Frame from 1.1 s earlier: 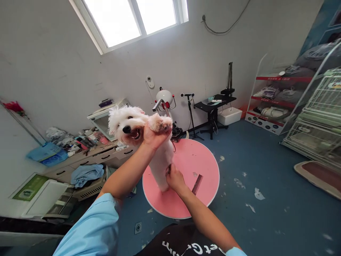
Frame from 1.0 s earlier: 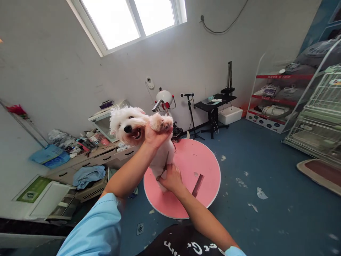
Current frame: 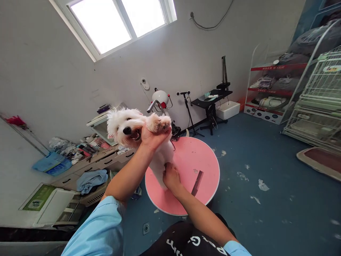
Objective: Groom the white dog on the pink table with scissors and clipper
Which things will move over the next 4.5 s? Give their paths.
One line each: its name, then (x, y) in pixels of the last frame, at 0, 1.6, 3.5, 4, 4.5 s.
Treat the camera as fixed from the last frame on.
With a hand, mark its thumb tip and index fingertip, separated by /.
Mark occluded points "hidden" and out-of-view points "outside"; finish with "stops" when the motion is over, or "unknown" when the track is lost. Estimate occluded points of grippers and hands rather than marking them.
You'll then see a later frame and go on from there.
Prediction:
grooming scissors: (165, 169) (160, 169) hidden (171, 160) (172, 154)
left hand: (152, 117)/(156, 118) (143, 122)/(150, 121) (132, 128)/(141, 124) (141, 133)/(143, 131) (142, 135)/(142, 134)
right hand: (166, 174)/(166, 167) (158, 179)/(164, 168) unknown

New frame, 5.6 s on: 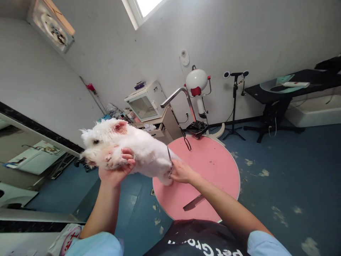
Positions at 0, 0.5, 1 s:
grooming scissors: (170, 161) (168, 172) (165, 184)

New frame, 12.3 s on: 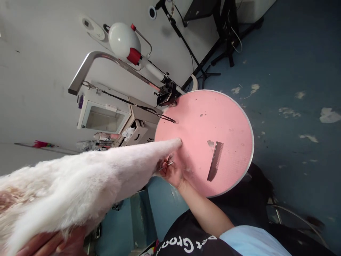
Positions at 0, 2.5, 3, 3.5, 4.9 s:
white dog: hidden (92, 178) (109, 189) (126, 201) (126, 201)
grooming scissors: (167, 163) (193, 180) (243, 121) outside hidden
metal comb: (215, 161) hidden (233, 113) (202, 249) outside
right hand: (168, 159)/(166, 158) (194, 172)/(196, 173) (242, 129)/(245, 134) outside outside

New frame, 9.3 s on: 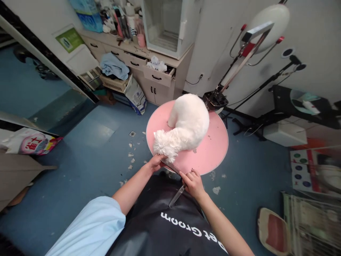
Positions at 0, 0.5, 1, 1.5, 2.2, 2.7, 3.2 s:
grooming scissors: (178, 194) (177, 198) (198, 167) (182, 169) (160, 177) stops
metal comb: (172, 167) (175, 166) (199, 160) (197, 164) stops
left hand: (170, 156)/(168, 154) (168, 157)/(168, 153) (169, 156)/(168, 154) (166, 157)/(167, 156) (163, 164)/(163, 163) stops
right hand: (185, 177)/(180, 172) (186, 180)/(181, 174) (195, 167)/(192, 169) (166, 163)/(167, 168) (153, 184)/(156, 183) (158, 187)/(159, 184) (157, 187)/(158, 183)

